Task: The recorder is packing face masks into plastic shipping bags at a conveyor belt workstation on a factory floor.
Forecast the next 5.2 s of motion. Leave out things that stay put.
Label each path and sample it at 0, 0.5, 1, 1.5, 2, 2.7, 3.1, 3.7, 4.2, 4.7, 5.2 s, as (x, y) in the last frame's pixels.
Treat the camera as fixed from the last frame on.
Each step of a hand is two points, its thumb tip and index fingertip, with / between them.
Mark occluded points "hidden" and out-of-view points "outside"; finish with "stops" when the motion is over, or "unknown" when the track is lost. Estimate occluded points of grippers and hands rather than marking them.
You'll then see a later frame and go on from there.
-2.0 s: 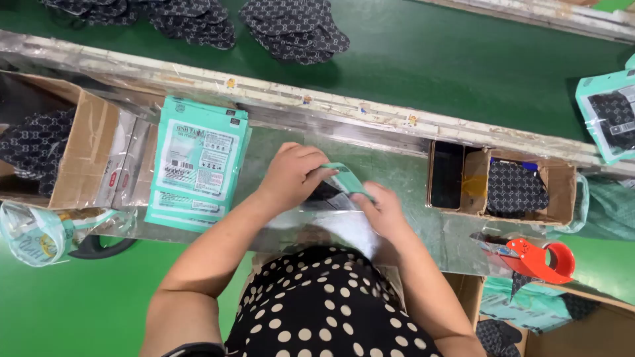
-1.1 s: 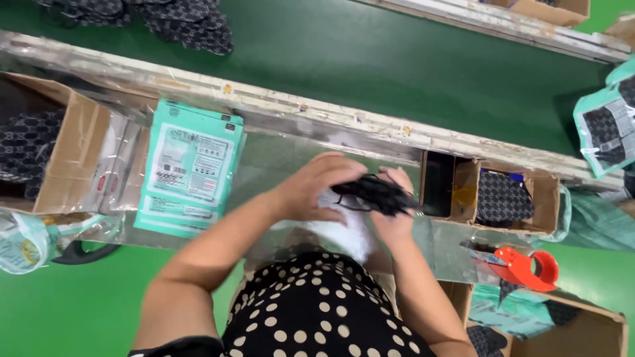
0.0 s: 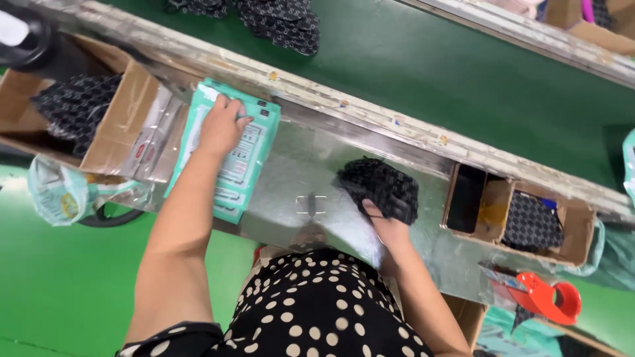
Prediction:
stack of black patterned masks: (380, 188) (379, 194) (380, 193) (368, 204) (348, 210) (339, 226) (345, 220) hidden hidden hidden hidden
teal plastic mask bag: (223, 147) (320, 157) (342, 196) (342, 209) (330, 206) (348, 218) (350, 210) outside hidden hidden hidden
stack of black patterned masks: (281, 22) (281, 22) (281, 22) (281, 22) (281, 22) (281, 22) (281, 22) (331, 23) (387, 204) (352, 205) (357, 200)
left hand: (250, 121)/(242, 112) (325, 179)/(338, 172) (359, 185)/(358, 160) (352, 183)/(349, 181) (352, 184)/(349, 187) (361, 207)/(358, 200) (354, 201)/(352, 195) (353, 64)/(343, 2) (357, 206)/(371, 184) (329, 187)/(343, 162) (237, 134)/(229, 125)
right hand: (367, 205)/(370, 196) (366, 207)/(372, 197) (355, 211)/(358, 202) (358, 223)/(356, 210) (356, 227)/(348, 206) (365, 206)/(366, 197) (365, 206)/(368, 203) (456, 193)/(453, 184) (384, 203)/(388, 182) (349, 213)/(358, 192) (355, 212)/(351, 202)

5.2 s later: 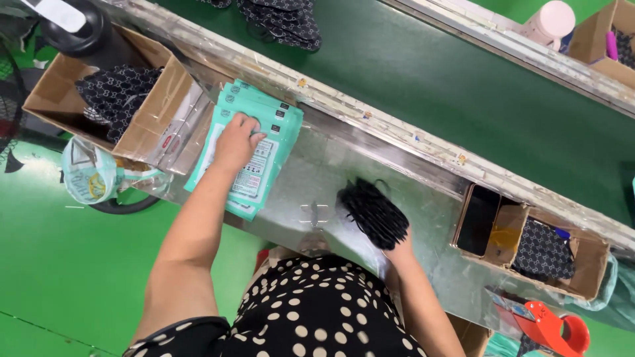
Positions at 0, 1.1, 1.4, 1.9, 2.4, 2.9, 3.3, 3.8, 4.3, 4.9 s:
stack of black patterned masks: (374, 213) (368, 216) (363, 232) (378, 222) (382, 219) (540, 175) outside outside hidden hidden
teal plastic mask bag: (236, 159) (349, 213) (362, 226) (386, 218) (393, 217) (564, 177) outside stops
stack of black patterned masks: (281, 22) (281, 22) (281, 22) (281, 22) (281, 22) (281, 22) (391, 55) (395, 199) (393, 203) (391, 196)
teal plastic mask bag: hidden (261, 144) (261, 144) (261, 144) (261, 144) (261, 144) (261, 144) (261, 144) (261, 144) (305, 148)
left hand: (262, 136)/(255, 127) (362, 191)/(362, 192) (382, 204)/(378, 202) (379, 213)/(376, 205) (377, 206)/(371, 200) (373, 106)/(375, 84) (379, 74)/(386, 61) (368, 220)/(374, 158) (306, 145)/(312, 140) (326, 164)/(328, 157)
right hand: (369, 225)/(366, 214) (356, 234)/(356, 218) (345, 233)/(346, 223) (376, 212)/(378, 206) (375, 215)/(375, 207) (527, 222)/(532, 214) (455, 210)/(458, 201) (373, 218)/(422, 180) (379, 215)/(381, 206) (369, 220)/(372, 209)

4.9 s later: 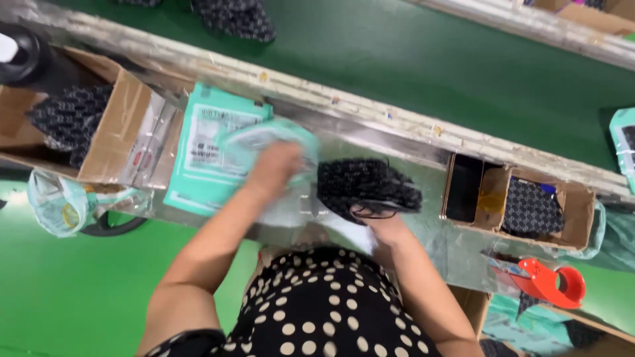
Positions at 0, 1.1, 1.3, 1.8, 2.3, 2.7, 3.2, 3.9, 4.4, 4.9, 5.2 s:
stack of black patterned masks: (367, 186) (335, 220) (335, 204) (343, 217) (540, 149) hidden hidden hidden hidden hidden hidden
teal plastic mask bag: (268, 154) (333, 211) (338, 197) (350, 211) (532, 147) outside outside outside outside hidden hidden
stack of black patterned masks: (233, 17) (233, 17) (233, 17) (233, 17) (233, 17) (289, 28) (398, 151) (398, 206) (367, 187) (363, 200) (362, 207)
single black patterned mask: hidden hidden hidden hidden hidden hidden (354, 64) (388, 149) hidden hidden hidden
teal plastic mask bag: hidden (220, 151) (220, 151) (220, 151) (220, 151) (220, 151) (220, 151) (220, 151) (220, 151) (220, 151) (218, 166)
left hand: (300, 165)/(299, 158) (365, 193)/(361, 188) (353, 183)/(347, 175) (352, 195)/(349, 190) (295, 130)/(291, 118) (323, 69)/(297, 9) (373, 182)/(392, 183) (371, 174)/(384, 160) (343, 197)/(349, 151) (308, 194)/(311, 169) (235, 122)/(232, 114)
right hand: (352, 213)/(354, 202) (339, 224)/(341, 217) (354, 216)/(355, 211) (360, 207)/(361, 203) (492, 185)/(491, 175) (365, 204)/(367, 196) (398, 184)/(418, 148) (394, 211)/(394, 201) (356, 214)/(375, 181) (363, 216)/(361, 197) (363, 222)/(357, 209)

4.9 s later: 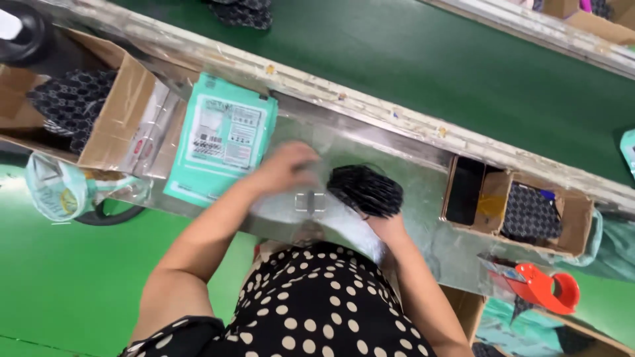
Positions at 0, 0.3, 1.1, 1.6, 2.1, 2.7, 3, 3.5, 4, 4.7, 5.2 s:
stack of black patterned masks: (365, 190) (363, 197) (380, 177) (347, 185) (343, 204) (341, 205) (346, 197) hidden hidden hidden hidden
teal plastic mask bag: (223, 137) (220, 148) (337, 161) (343, 195) (350, 196) (348, 200) (349, 199) outside stops
stack of black patterned masks: (241, 12) (241, 12) (241, 12) (241, 12) (241, 12) (241, 12) (241, 12) (241, 12) outside (419, 179) (385, 183)
left hand: (309, 183)/(313, 157) (238, 106)/(235, 98) (335, 192)/(350, 190) (341, 160)/(340, 160) (358, 183)/(354, 174) (352, 183)/(349, 178) (342, 166)/(339, 162) (291, 81)/(274, 50) (294, 42)/outside (364, 180)/(399, 170) (356, 207)/(372, 146)
right hand: (363, 207)/(362, 188) (363, 213)/(357, 200) (360, 191)/(356, 188) (352, 208)/(349, 201) (364, 197)/(370, 188) (360, 199)/(367, 195) (379, 199)/(380, 197) (372, 196)/(378, 185) (370, 195)/(373, 186) (406, 181)/(420, 158) (374, 198)/(383, 170)

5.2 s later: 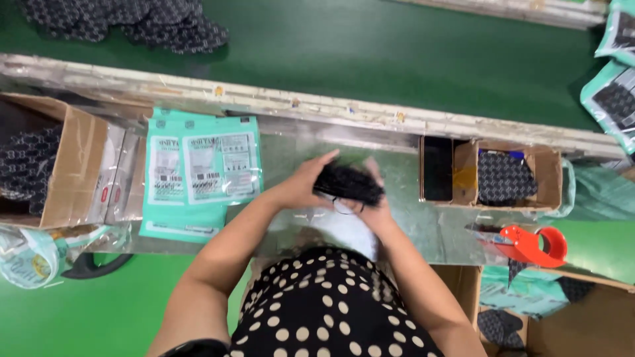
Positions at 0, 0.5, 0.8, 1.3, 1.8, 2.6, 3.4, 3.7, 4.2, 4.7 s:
stack of black patterned masks: (349, 184) (345, 190) (348, 188) (354, 182) (321, 189) (322, 215) (311, 203) (510, 108) hidden hidden
teal plastic mask bag: (222, 161) (212, 161) (219, 160) (300, 169) (304, 207) (320, 212) (313, 198) (507, 108) (610, 107) (610, 107)
stack of black patterned masks: (174, 25) (174, 25) (174, 25) (174, 25) (174, 25) (174, 25) (174, 25) (174, 25) (161, 1) (354, 199)
left hand: (332, 212)/(336, 149) (224, 130)/(213, 120) (242, 143)/(230, 139) (317, 205)/(327, 198) (310, 168)/(307, 167) (326, 193)/(325, 185) (311, 177)/(306, 176) (240, 108)/(221, 86) (195, 41)/(195, 18) (316, 204)/(318, 171)
right hand: (350, 199)/(354, 170) (352, 202)/(346, 191) (347, 203)/(349, 190) (335, 203)/(333, 198) (335, 204)/(330, 194) (333, 197)/(334, 191) (337, 202)/(343, 199) (493, 159)/(491, 155) (355, 200)/(357, 187) (350, 193)/(345, 174)

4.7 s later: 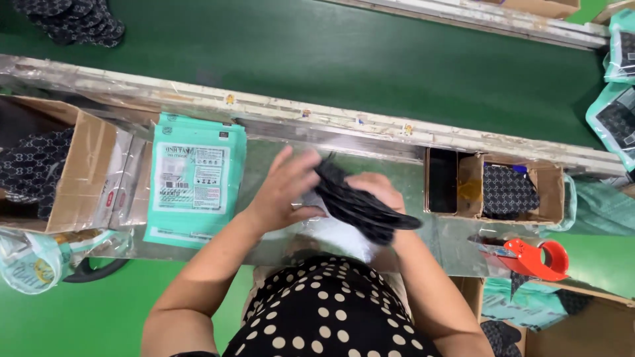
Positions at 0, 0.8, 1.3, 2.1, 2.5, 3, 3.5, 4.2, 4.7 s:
stack of black patterned masks: (362, 205) (350, 200) (344, 198) (366, 179) (334, 205) (317, 216) (323, 224) (314, 214) hidden
teal plastic mask bag: (195, 178) (195, 178) (184, 174) (293, 174) (301, 206) (310, 211) (326, 222) (318, 208) (603, 129)
left hand: (322, 210)/(327, 178) (258, 162)/(261, 154) (208, 136)/(195, 128) (303, 212)/(314, 206) (317, 186)/(319, 187) (323, 186)/(325, 184) (331, 204)/(335, 199) (319, 193)/(312, 185) (228, 89)/(181, 50)
right hand: (355, 198)/(351, 180) (341, 217)/(340, 200) (348, 212)/(349, 196) (349, 190)/(350, 185) (328, 223)/(323, 210) (326, 223)/(321, 211) (339, 206)/(336, 199) (343, 212)/(347, 206) (369, 188)/(376, 175)

